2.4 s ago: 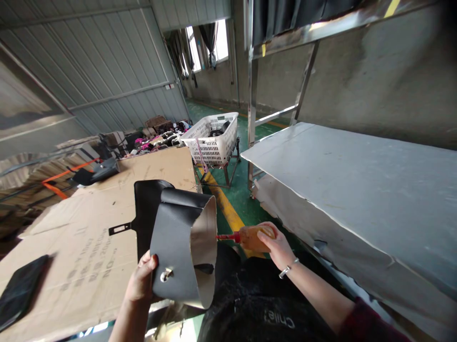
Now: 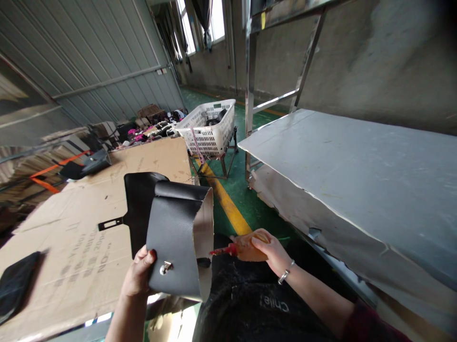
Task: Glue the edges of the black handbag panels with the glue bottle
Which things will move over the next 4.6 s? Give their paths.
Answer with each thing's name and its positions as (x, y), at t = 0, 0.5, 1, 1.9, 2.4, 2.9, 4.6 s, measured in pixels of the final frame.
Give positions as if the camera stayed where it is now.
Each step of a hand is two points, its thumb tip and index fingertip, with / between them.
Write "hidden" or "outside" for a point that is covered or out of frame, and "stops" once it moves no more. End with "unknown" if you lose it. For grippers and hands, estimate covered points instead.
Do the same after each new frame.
black leather handbag panel: (174, 237) (169, 232) (143, 241) (172, 251) (170, 257) (168, 262) (167, 263)
amber glue bottle with red nozzle: (250, 248) (250, 247) (267, 236) (261, 237) (245, 222) (246, 225) (248, 228)
left hand: (157, 255)/(158, 248) (153, 246)/(156, 242) (90, 195)/(100, 199) (148, 257)/(155, 254) unknown
right hand: (253, 239)/(254, 239) (251, 237)/(253, 238) (271, 229)/(268, 227) (267, 230)/(263, 229) (248, 215)/(252, 216) (249, 218)/(253, 219) (250, 219)/(253, 219)

